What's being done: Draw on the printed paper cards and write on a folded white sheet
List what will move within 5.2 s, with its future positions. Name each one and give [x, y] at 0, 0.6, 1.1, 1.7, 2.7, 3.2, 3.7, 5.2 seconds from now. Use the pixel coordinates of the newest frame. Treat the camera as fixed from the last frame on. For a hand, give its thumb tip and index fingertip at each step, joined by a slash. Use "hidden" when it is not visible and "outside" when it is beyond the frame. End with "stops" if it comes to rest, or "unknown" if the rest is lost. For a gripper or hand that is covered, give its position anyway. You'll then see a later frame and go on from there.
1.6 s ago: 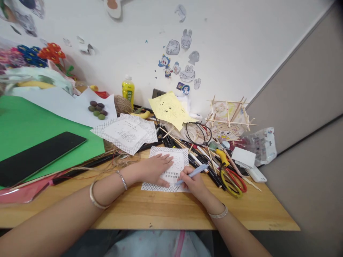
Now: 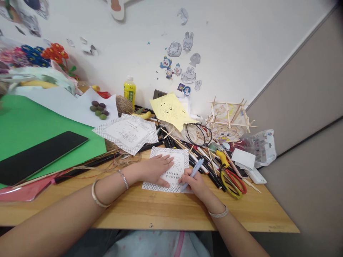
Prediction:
white illustrated card with crosshatched border: [167, 168] [167, 168] [167, 168] [167, 168] [162, 169] [173, 152] [177, 163] [186, 175]
light blue pen: [194, 173] [194, 174] [194, 174] [196, 172] [204, 169] [204, 166] [217, 164] [220, 166]
left hand: [169, 186]/[174, 164] [169, 186]/[173, 163] [168, 187]/[173, 164] [169, 187]/[173, 163] [157, 150]/[157, 145] [159, 134]/[157, 139] [168, 146]/[171, 145] [176, 164]/[175, 163]
right hand: [181, 177]/[187, 183] [179, 175]/[184, 183] [180, 176]/[186, 183] [184, 173]/[188, 180] [198, 156]/[194, 157] [196, 156]/[192, 155] [203, 156]/[204, 153] [206, 154]/[205, 153]

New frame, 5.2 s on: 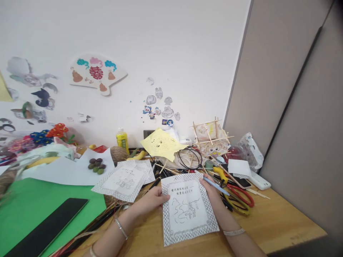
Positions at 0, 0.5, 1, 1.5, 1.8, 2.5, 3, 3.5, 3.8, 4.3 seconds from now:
white illustrated card with crosshatched border: [186, 206] [171, 206] [178, 219] [172, 206] [168, 213] [164, 209] stops
light blue pen: [215, 186] [207, 188] [206, 194] [207, 187] [199, 199] [206, 200] [193, 206] [194, 208] [195, 206] [193, 209]
left hand: [174, 198]/[175, 197] [168, 188]/[167, 192] [168, 186]/[171, 197] [162, 195]/[168, 191] [158, 191]/[165, 188] [172, 230]/[168, 217] [174, 232]/[170, 218] [174, 231]/[170, 218] stops
right hand: [200, 178]/[200, 176] [195, 183]/[194, 178] [190, 187]/[191, 189] [193, 180]/[193, 179] [184, 200]/[186, 195] [192, 188]/[187, 186] [177, 216]/[186, 217] [178, 215]/[187, 223] [180, 210]/[189, 219] [178, 216]/[187, 225]

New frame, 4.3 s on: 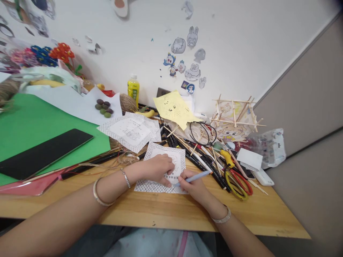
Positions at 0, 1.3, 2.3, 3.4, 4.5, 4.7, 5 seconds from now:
right hand: [177, 178]/[184, 188] [180, 177]/[186, 185] [180, 180]/[187, 186] stops

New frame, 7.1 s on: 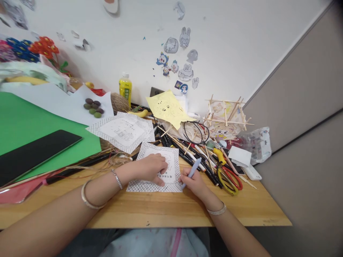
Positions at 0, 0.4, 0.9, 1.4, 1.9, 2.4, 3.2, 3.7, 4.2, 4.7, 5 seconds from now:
light blue pen: [192, 173] [192, 173] [194, 171] [193, 171] [192, 172] [202, 170] [195, 178] [195, 180] [194, 183] stops
left hand: [161, 186]/[161, 175] [162, 186]/[161, 175] [162, 186]/[161, 175] [161, 186]/[161, 175] [161, 187]/[161, 175] [163, 186]/[176, 176] [163, 188]/[174, 173] [164, 188]/[176, 174] stops
right hand: [180, 177]/[187, 181] [180, 178]/[188, 181] [178, 173]/[185, 179] [180, 174]/[186, 179] [182, 177]/[188, 180] [187, 163]/[187, 164] [179, 171]/[179, 174] [178, 175]/[184, 185] [177, 176]/[185, 184] [176, 177]/[184, 186] [175, 178]/[184, 188]

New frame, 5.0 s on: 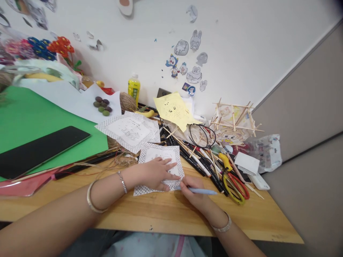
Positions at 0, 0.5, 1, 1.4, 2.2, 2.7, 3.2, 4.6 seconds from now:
right hand: [180, 182]/[189, 192] [180, 183]/[188, 192] [179, 185]/[185, 195] [184, 179]/[190, 189] [183, 180]/[190, 189] [183, 181]/[190, 191] [181, 184]/[188, 193] [186, 177]/[192, 186]

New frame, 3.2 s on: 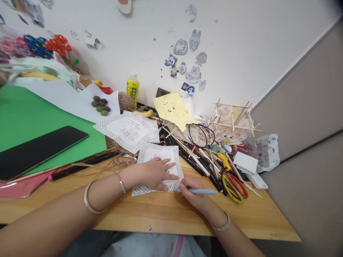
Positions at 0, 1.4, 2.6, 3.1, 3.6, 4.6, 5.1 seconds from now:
right hand: [180, 184]/[187, 193] [185, 177]/[191, 186] [183, 179]/[190, 189] [181, 181]/[188, 191] [180, 184]/[187, 193] [184, 179]/[188, 190] [184, 179]/[190, 188]

